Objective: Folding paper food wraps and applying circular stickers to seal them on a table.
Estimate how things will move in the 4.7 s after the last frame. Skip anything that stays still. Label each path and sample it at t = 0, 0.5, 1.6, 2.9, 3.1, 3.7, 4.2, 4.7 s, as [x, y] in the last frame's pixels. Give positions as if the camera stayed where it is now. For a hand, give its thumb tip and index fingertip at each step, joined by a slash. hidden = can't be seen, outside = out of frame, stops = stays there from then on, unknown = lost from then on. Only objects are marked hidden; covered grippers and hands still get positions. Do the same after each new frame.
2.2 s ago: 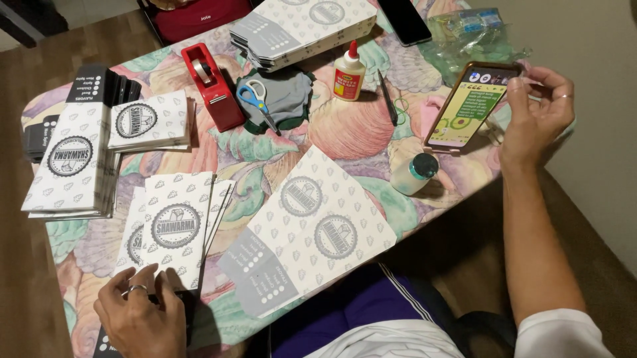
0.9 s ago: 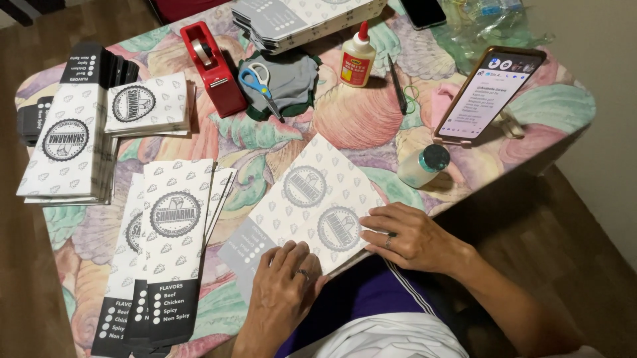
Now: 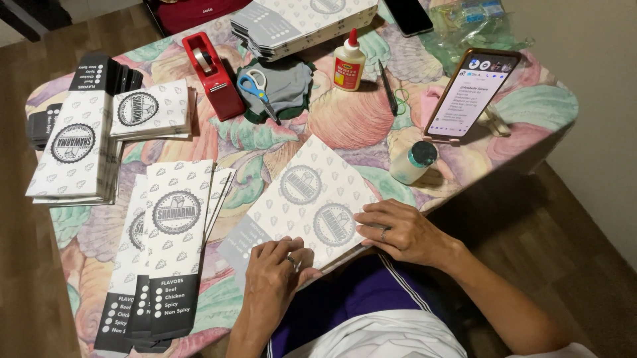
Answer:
left hand: [320, 269]/[301, 262] [321, 271]/[305, 256] [323, 269]/[306, 259] [316, 264]/[308, 259] [312, 262]/[311, 251] [319, 271]/[309, 255] stops
right hand: [365, 240]/[359, 231] [365, 241]/[359, 231] [336, 262]/[340, 245] [475, 137]/[507, 112] [459, 135]/[484, 113] [458, 133]/[478, 116] [463, 129]/[481, 113] [466, 127]/[481, 112]

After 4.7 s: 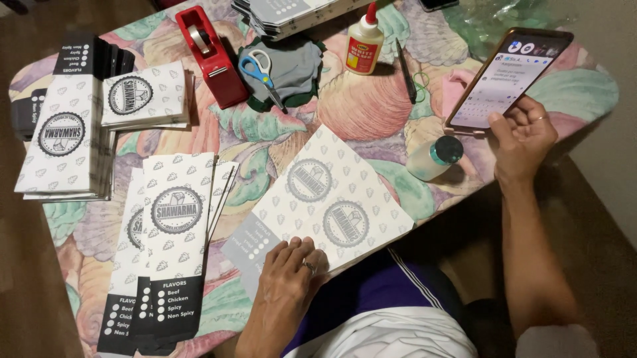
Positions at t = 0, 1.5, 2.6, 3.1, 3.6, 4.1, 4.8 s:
right hand: [493, 113]/[511, 97] [466, 110]/[508, 102] [501, 112]/[509, 99] [502, 106]/[508, 99] [463, 122]/[510, 99] [488, 119]/[507, 100] [514, 97]/[510, 100]

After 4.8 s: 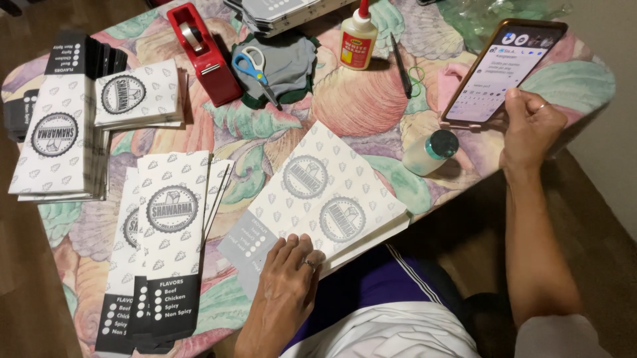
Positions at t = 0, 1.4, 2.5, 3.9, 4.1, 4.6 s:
left hand: [314, 268]/[319, 256] [301, 262]/[310, 250] [267, 294]/[263, 292] [256, 289]/[255, 294] [258, 286]/[257, 289] [261, 282]/[256, 288]
right hand: [512, 91]/[508, 94] [327, 255]/[330, 243] [309, 271]/[301, 267] [304, 272]/[302, 268] [302, 266]/[304, 263] [302, 266]/[305, 263]

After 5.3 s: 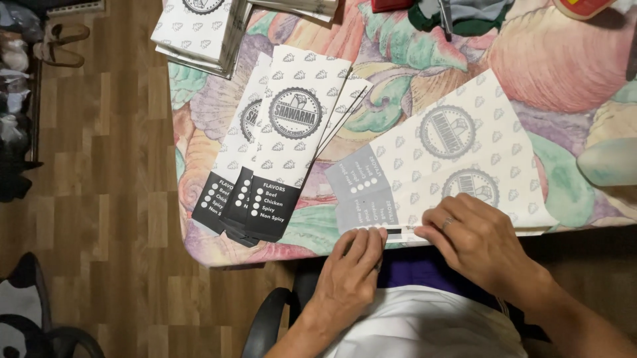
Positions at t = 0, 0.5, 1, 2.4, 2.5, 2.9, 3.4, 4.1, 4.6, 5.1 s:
frosted bottle with teal cap: [612, 163] [612, 163] [612, 163] [612, 163] [612, 163] [612, 163] [612, 163] [520, 228] [529, 232] [538, 231]
left hand: [380, 250]/[381, 235] [374, 263]/[405, 236] [394, 260]/[415, 230] [388, 246]/[450, 224] [384, 246]/[451, 226] [376, 245]/[450, 226] [376, 248]/[448, 226] [392, 254]/[447, 225] [395, 252]/[447, 224] [397, 253]/[447, 225]
right hand: [419, 226]/[430, 225] [434, 227]/[438, 224] [428, 224]/[439, 223] [483, 222]/[496, 221] [489, 219]/[503, 220] [496, 216]/[509, 219] [547, 211]/[554, 217] [494, 245]/[529, 203] [495, 248]/[524, 211] [505, 248]/[533, 213]

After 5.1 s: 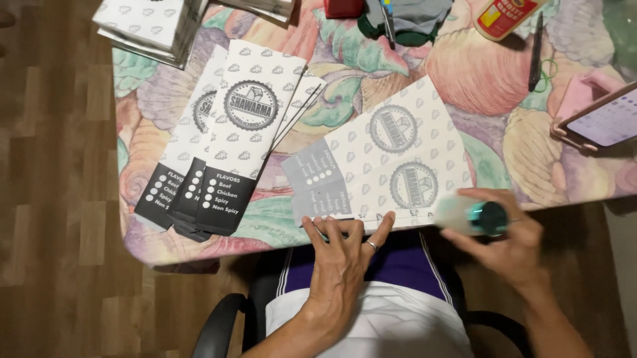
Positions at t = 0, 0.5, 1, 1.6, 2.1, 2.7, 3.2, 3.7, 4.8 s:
frosted bottle with teal cap: [471, 217] [379, 225] [354, 227] [360, 227] [280, 222] [268, 222] [256, 220] stops
printed shawarma paper wrapper: [384, 166] [381, 166] [381, 166] [387, 165] [387, 161] [385, 162] [381, 161] [382, 164] [445, 96]
left hand: [351, 240]/[395, 211] [329, 246]/[343, 217] [373, 271]/[336, 210] [370, 235]/[347, 203] [309, 225]/[266, 202] [296, 226]/[257, 201] [324, 254]/[312, 254] [314, 229]/[317, 247] [380, 235]/[360, 224]
right hand: [444, 230]/[465, 197] [366, 245]/[375, 201] [337, 247]/[345, 205] [376, 249]/[382, 215] [378, 227]/[381, 213] [376, 228]/[379, 214] [375, 229]/[375, 215] [375, 222]/[373, 214] [484, 158]/[493, 198]

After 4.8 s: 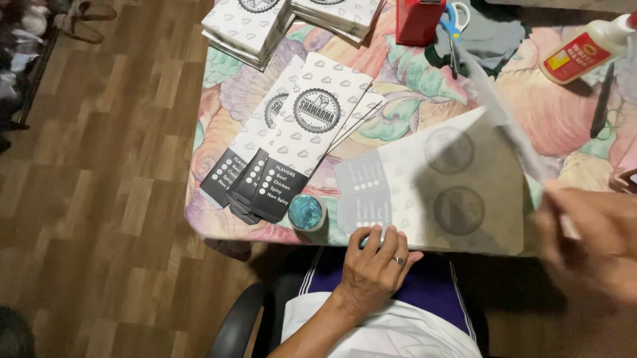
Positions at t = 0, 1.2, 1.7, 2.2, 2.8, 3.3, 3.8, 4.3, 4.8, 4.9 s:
printed shawarma paper wrapper: [510, 127] [437, 177] [429, 182] [440, 191] stops
left hand: [422, 250]/[404, 236] [419, 231]/[397, 201] [419, 233]/[399, 201] [414, 221]/[400, 204] [393, 200]/[397, 193] [396, 200]/[400, 194] [397, 203]/[401, 192] [397, 199]/[404, 191] [402, 202]/[411, 196] [404, 198]/[410, 196]
right hand: [543, 191]/[547, 231] [427, 127]/[430, 120] [447, 155]/[449, 145] [421, 213]/[420, 205] [436, 219]/[432, 211] [488, 240]/[485, 229] [497, 238]/[490, 226] [495, 234]/[495, 227] [503, 244]/[502, 234] [502, 243]/[502, 234]

